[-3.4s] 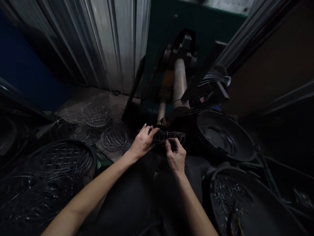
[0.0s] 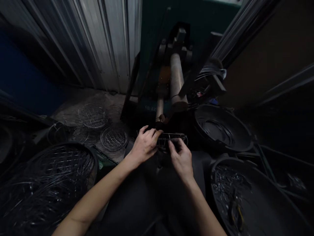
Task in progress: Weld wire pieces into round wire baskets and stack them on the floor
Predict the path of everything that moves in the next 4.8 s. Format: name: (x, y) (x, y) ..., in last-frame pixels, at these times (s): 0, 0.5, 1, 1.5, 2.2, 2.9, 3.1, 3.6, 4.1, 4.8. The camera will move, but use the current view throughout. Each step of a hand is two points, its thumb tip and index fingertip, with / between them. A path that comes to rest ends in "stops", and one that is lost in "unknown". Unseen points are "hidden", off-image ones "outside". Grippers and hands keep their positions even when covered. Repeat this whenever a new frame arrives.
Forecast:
round wire basket frame: (164, 140) (163, 133) (162, 130) (163, 128) (172, 163) (168, 163) (168, 162) (171, 167) (166, 143) (161, 130)
small bent wire piece: (170, 138) (168, 130) (167, 127) (167, 127) hidden hidden hidden hidden hidden hidden
small bent wire piece: hidden hidden hidden hidden hidden hidden hidden (196, 181) (172, 140) (167, 128)
left hand: (155, 145)/(163, 132) (156, 139)/(161, 126) (155, 134)/(159, 122) (153, 132)/(159, 121) (166, 167)/(173, 145) (156, 168)/(152, 144) (163, 171)/(163, 147) (163, 167)/(171, 152) (157, 148)/(163, 134) (154, 134)/(158, 122)
right hand: (169, 141)/(168, 143) (167, 134)/(168, 137) (166, 130)/(166, 132) (165, 129)/(165, 131) (214, 203)/(212, 201) (230, 202)/(232, 204) (239, 198)/(241, 197) (194, 181)/(194, 183) (172, 145)/(172, 147) (166, 132)/(167, 135)

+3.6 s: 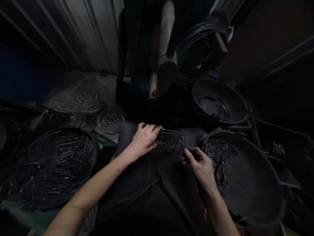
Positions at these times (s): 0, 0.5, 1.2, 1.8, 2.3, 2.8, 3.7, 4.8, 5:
round wire basket frame: (162, 140) (156, 118) (152, 106) (151, 105) (155, 121) (158, 140) (159, 138) (153, 107) (152, 106)
small bent wire piece: (185, 150) (162, 115) (156, 103) (155, 104) hidden hidden hidden hidden hidden
small bent wire piece: hidden hidden hidden hidden hidden hidden (168, 134) (155, 103) (156, 102)
left hand: (154, 141)/(162, 127) (148, 123)/(153, 109) (144, 110)/(147, 97) (143, 108)/(148, 96) (150, 123)/(156, 111) (150, 145)/(153, 121) (150, 139)/(159, 126) (142, 109)/(150, 96) (142, 107)/(149, 95)
right hand: (183, 150)/(183, 152) (162, 119)/(163, 121) (156, 106)/(157, 110) (156, 107)/(156, 109) (214, 148)/(217, 149) unknown

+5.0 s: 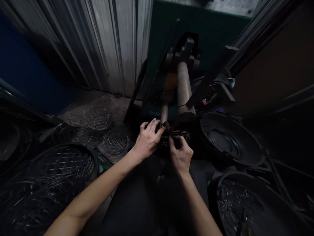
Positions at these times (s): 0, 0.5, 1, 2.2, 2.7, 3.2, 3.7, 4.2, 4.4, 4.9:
round wire basket frame: (166, 138) (166, 137) (171, 159) (170, 196) (170, 196) (170, 196) (170, 196) (174, 197) (172, 194) (172, 195)
round wire grate with parallel bars: hidden hidden hidden hidden (21, 206) (18, 223) (170, 227) (180, 190) stops
left hand: (156, 137)/(164, 127) (157, 135)/(164, 127) (152, 156)/(163, 153) (161, 193)/(146, 164) (61, 187)/(62, 180) (70, 190)/(65, 190) (178, 179)/(173, 171) (168, 160)/(168, 156) (170, 158)/(170, 156) (170, 159)/(173, 157)
right hand: (170, 137)/(170, 139) (170, 137)/(169, 138) (239, 196)/(240, 191) unknown

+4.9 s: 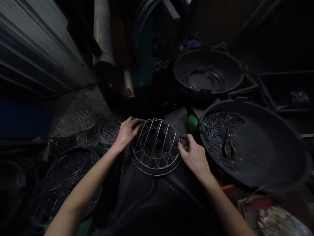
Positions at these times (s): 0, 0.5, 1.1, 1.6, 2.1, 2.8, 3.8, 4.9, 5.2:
left hand: (141, 124)/(144, 121) (141, 126)/(145, 123) (144, 127)/(147, 125) (143, 126)/(145, 124) (142, 127)/(146, 121) (142, 131)/(142, 120) (141, 130)/(138, 128) (154, 128)/(158, 113) (150, 128)/(156, 110)
right hand: (179, 142)/(180, 140) (179, 143)/(178, 139) (179, 148)/(179, 140) (177, 148)/(179, 139) (177, 149)/(181, 141) (179, 147)/(180, 139) (181, 147)/(179, 138) (179, 149)/(189, 138) (189, 151)/(196, 141)

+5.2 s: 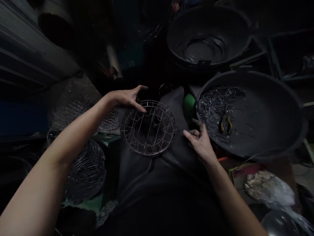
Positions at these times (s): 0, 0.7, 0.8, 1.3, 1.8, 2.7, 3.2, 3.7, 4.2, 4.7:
round wire basket frame: (149, 129) (135, 125) (137, 127) (142, 129) (141, 127) (139, 127) (137, 118) (129, 120) (123, 124) (120, 119)
round wire grate with parallel bars: (149, 128) (131, 126) (133, 127) (138, 127) (138, 126) (136, 127) (139, 129) (131, 127) (120, 121) (118, 117)
left hand: (141, 111)/(146, 91) (107, 113)/(102, 91) (109, 116)/(105, 98) (117, 125)/(110, 112) (116, 124)/(110, 113) (115, 125)/(108, 113) (113, 134)/(93, 112) (105, 132)/(91, 119) (88, 122)/(83, 116) (88, 117)/(82, 111)
right hand: (182, 131)/(190, 120) (174, 128)/(182, 112) (174, 127)/(182, 110) (168, 123)/(176, 107) (162, 126)/(172, 106) (156, 124)/(171, 100) (165, 125)/(187, 96) (151, 114)/(170, 83) (136, 100)/(152, 73) (133, 99)/(148, 72)

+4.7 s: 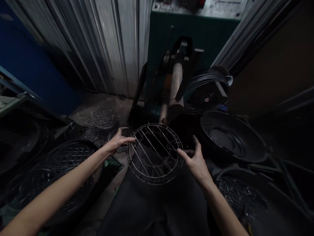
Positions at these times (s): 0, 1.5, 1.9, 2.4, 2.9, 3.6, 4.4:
round wire basket frame: (156, 155) (152, 148) stops
round wire grate with parallel bars: (156, 151) (149, 149) (150, 147) stops
left hand: (136, 138)/(129, 129) (136, 133)/(131, 118) (135, 130)/(131, 117) (136, 128)/(131, 116) stops
right hand: (179, 149)/(194, 136) (170, 156)/(175, 128) (170, 153)/(173, 125) (170, 150)/(176, 123) (171, 152)/(173, 124) (172, 135)/(170, 125) (169, 131)/(168, 125)

